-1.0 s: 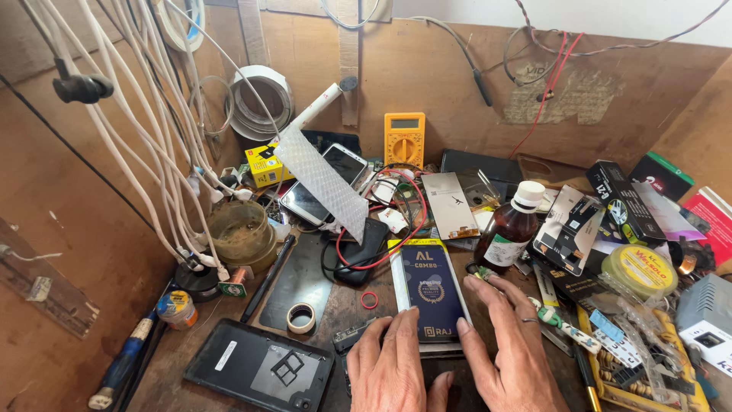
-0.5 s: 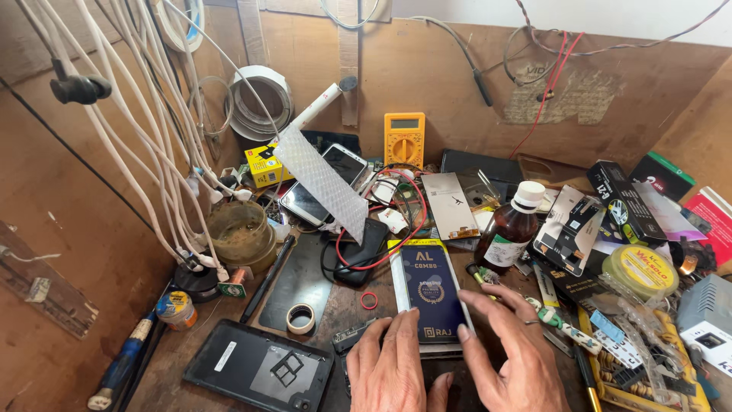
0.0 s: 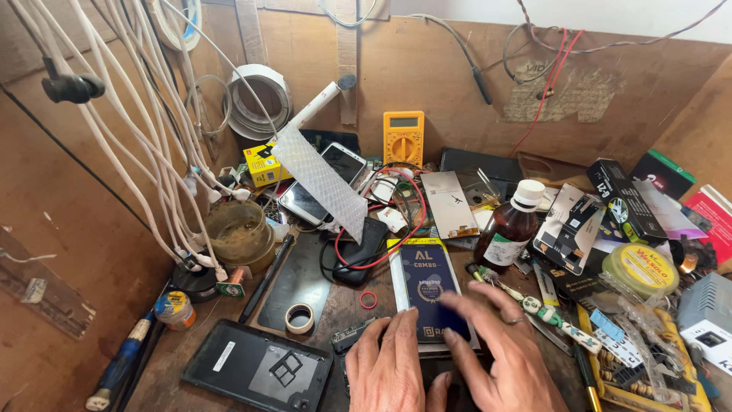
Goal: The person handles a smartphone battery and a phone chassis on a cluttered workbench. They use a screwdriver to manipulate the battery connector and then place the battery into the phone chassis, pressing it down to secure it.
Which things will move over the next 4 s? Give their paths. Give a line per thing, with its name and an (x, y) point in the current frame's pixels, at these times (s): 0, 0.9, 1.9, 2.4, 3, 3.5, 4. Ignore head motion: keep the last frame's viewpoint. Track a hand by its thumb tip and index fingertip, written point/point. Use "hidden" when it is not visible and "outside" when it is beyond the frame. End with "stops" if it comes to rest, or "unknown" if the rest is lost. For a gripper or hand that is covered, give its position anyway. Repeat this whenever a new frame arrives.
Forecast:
left hand: (438, 382)/(406, 308) (441, 381)/(400, 304) (439, 380)/(399, 298) (438, 379)/(400, 300) (437, 381)/(402, 301) (440, 382)/(401, 302) (445, 363)/(405, 297)
right hand: (453, 338)/(451, 302) (460, 326)/(462, 278) (489, 319)/(482, 297) (486, 323)/(479, 300) (484, 326)/(479, 303) (483, 318)/(481, 300) (690, 274)/(660, 248)

